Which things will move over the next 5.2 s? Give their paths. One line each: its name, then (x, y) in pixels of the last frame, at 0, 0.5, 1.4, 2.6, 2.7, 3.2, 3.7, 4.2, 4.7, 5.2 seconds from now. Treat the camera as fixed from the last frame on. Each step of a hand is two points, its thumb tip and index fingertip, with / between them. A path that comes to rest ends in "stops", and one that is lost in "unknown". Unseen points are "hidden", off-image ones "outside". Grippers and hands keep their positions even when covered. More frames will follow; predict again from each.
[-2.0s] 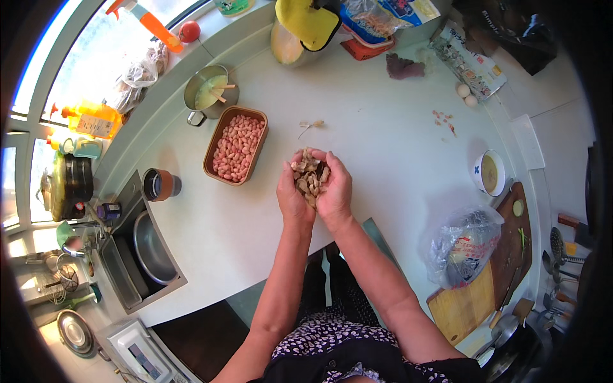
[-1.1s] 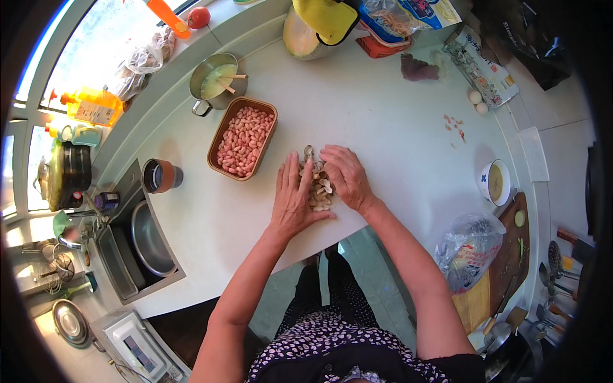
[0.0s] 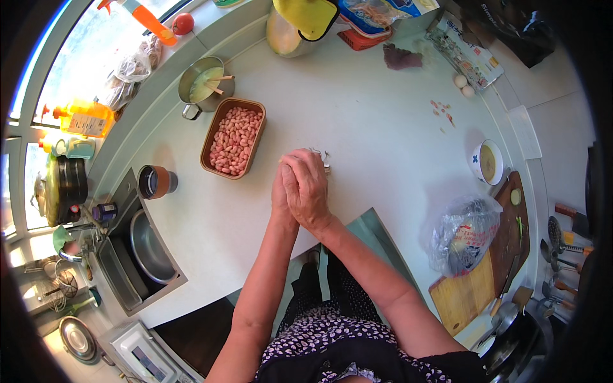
handful of peanut shells: (293, 175) (278, 186) (288, 205) (271, 217) (270, 219) (277, 224) (287, 219) (268, 224) (276, 226) (277, 227)
left hand: (285, 161)/(302, 156) (262, 168)/(276, 159) (273, 186)/(289, 178) (258, 199)/(272, 189) (256, 202)/(269, 193) (262, 207)/(279, 199) (271, 200)/(286, 191) (253, 206)/(267, 196) (259, 209)/(274, 199) (260, 210)/(272, 202)
right hand: (284, 172)/(283, 164) (338, 165)/(343, 149) (323, 175)/(319, 166) (320, 192)/(320, 187) (316, 211)/(314, 206) (315, 204)/(316, 200) (307, 202)/(305, 189) (308, 170)/(310, 156) (315, 161)/(312, 158) (281, 209)/(279, 205)

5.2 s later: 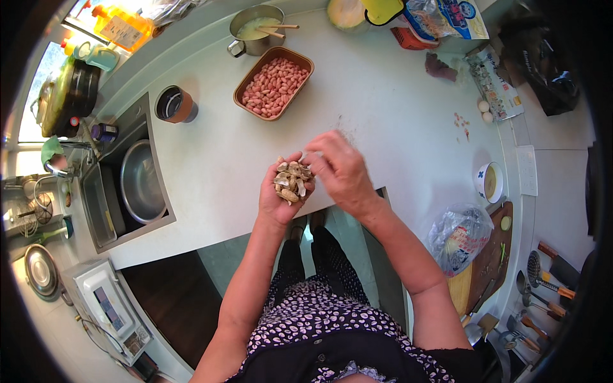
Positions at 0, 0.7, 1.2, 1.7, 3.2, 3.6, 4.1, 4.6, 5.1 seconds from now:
handful of peanut shells: (292, 181) (288, 203) (358, 276) (377, 354) outside outside outside outside outside
left hand: (279, 160)/(296, 154) (279, 181)/(301, 179) (373, 258)/(386, 273) (391, 347)/(393, 355) outside outside outside outside outside
right hand: (314, 157)/(313, 153) (324, 174)/(324, 170) (392, 257)/(385, 252) (398, 358)/(399, 355) outside outside outside outside outside

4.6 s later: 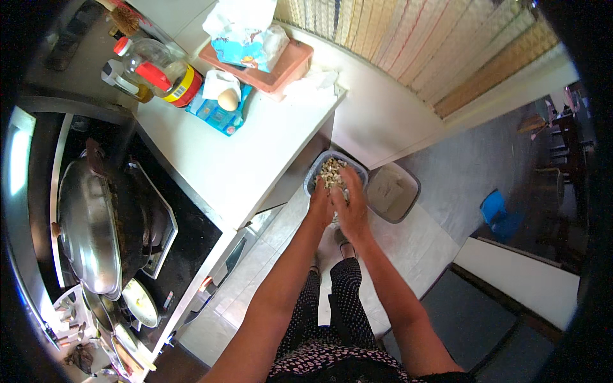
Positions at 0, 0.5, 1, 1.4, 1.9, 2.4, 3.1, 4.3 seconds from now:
folded white tissue: (218, 83) (218, 83) (218, 83) (233, 72) (208, 92) (233, 256) (210, 365) hidden
left hand: (325, 175)/(339, 175) (324, 219)/(323, 222) (297, 288)/(303, 288) (301, 294)/(307, 291) (292, 291)/(299, 288) (255, 291)/(268, 274) (222, 359)/(217, 350) (264, 366)/(269, 365)
right hand: (338, 188)/(344, 172) (350, 145)/(332, 141) (235, 110)/(230, 101) (241, 99)/(239, 88) (230, 85)/(224, 81) (260, 238)/(251, 224) (213, 358)/(210, 352) (203, 187)/(214, 194)

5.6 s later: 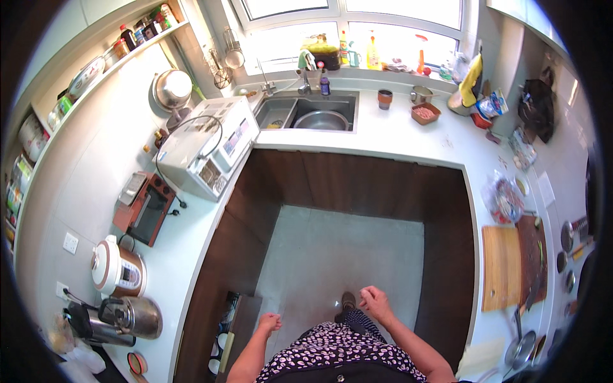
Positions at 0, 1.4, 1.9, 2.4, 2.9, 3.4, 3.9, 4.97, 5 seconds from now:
crumpled white wipe: hidden hidden hidden (282, 85) (324, 121) (372, 134) (420, 144) (432, 136) (431, 136)
left hand: (280, 315)/(279, 318) (271, 227)/(272, 231) (273, 217)/(275, 221) (276, 164)/(277, 168) (320, 116)/(322, 115) (369, 127)/(375, 130) (407, 132)/(409, 133) (419, 133)/(419, 135) (419, 133)/(419, 134)
right hand: (363, 292)/(360, 295) (270, 74)/(272, 82) (266, 79)/(269, 88) (288, 80)/(287, 80) (333, 110)/(332, 113) (381, 127)/(381, 128) (432, 146)/(433, 144) (437, 138)/(437, 139) (435, 139)/(436, 139)

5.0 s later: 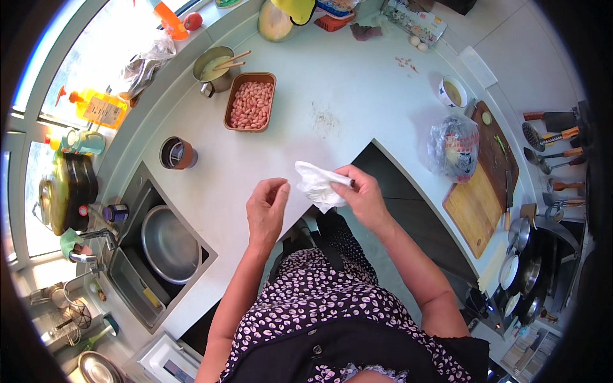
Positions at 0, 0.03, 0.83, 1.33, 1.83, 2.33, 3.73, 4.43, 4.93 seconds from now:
crumpled white wipe: (321, 186) (318, 183) (357, 102) (327, 101) (305, 61) (330, 60) (289, 95) hidden hidden
left hand: (291, 187)/(288, 180) (292, 188)/(288, 178) (323, 163)/(321, 158) (325, 179)/(326, 178) (325, 183)/(326, 182) (327, 178)/(327, 178) (343, 194)/(343, 192) (335, 226)/(335, 224) (333, 235)/(333, 235)
right hand: (333, 185)/(330, 180) (331, 187)/(328, 180) (362, 105)/(363, 93) (331, 100)/(326, 97) (307, 57)/(303, 57) (334, 57)/(330, 57) (293, 91)/(288, 92) (290, 161)/(289, 160) (323, 162)/(319, 161)

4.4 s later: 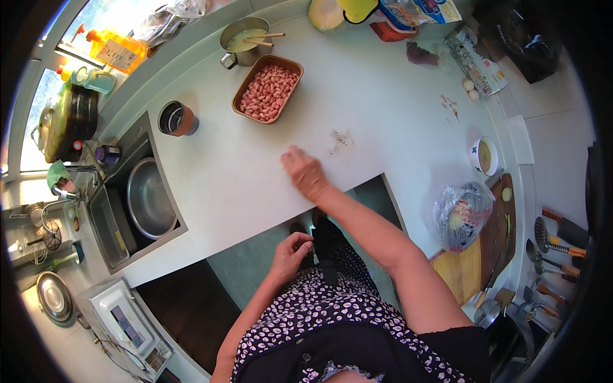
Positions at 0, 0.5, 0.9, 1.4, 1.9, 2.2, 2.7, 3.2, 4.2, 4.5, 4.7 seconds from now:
crumpled white wipe: hidden hidden (305, 174) (369, 149) (357, 122) (365, 122) (374, 127) (360, 131) (336, 124) (343, 156) (340, 123)
left hand: (310, 245)/(312, 242) (305, 252)/(306, 251) (302, 252)/(303, 249) (303, 250)/(305, 248) (304, 251)/(306, 249) (305, 249)/(307, 248) (308, 246)/(309, 245) (307, 243)/(308, 242) (337, 201)/(350, 211) (334, 210)/(344, 220) (323, 223)/(333, 232)
right hand: (291, 164)/(289, 162) (323, 177)/(320, 176) (314, 179)/(310, 176) (372, 151)/(373, 145) (360, 122)/(358, 117) (370, 114)/(368, 111) (378, 130)/(375, 116) (369, 132)/(364, 126) (347, 118)/(339, 119) (354, 149)/(345, 150) (351, 118)/(343, 117)

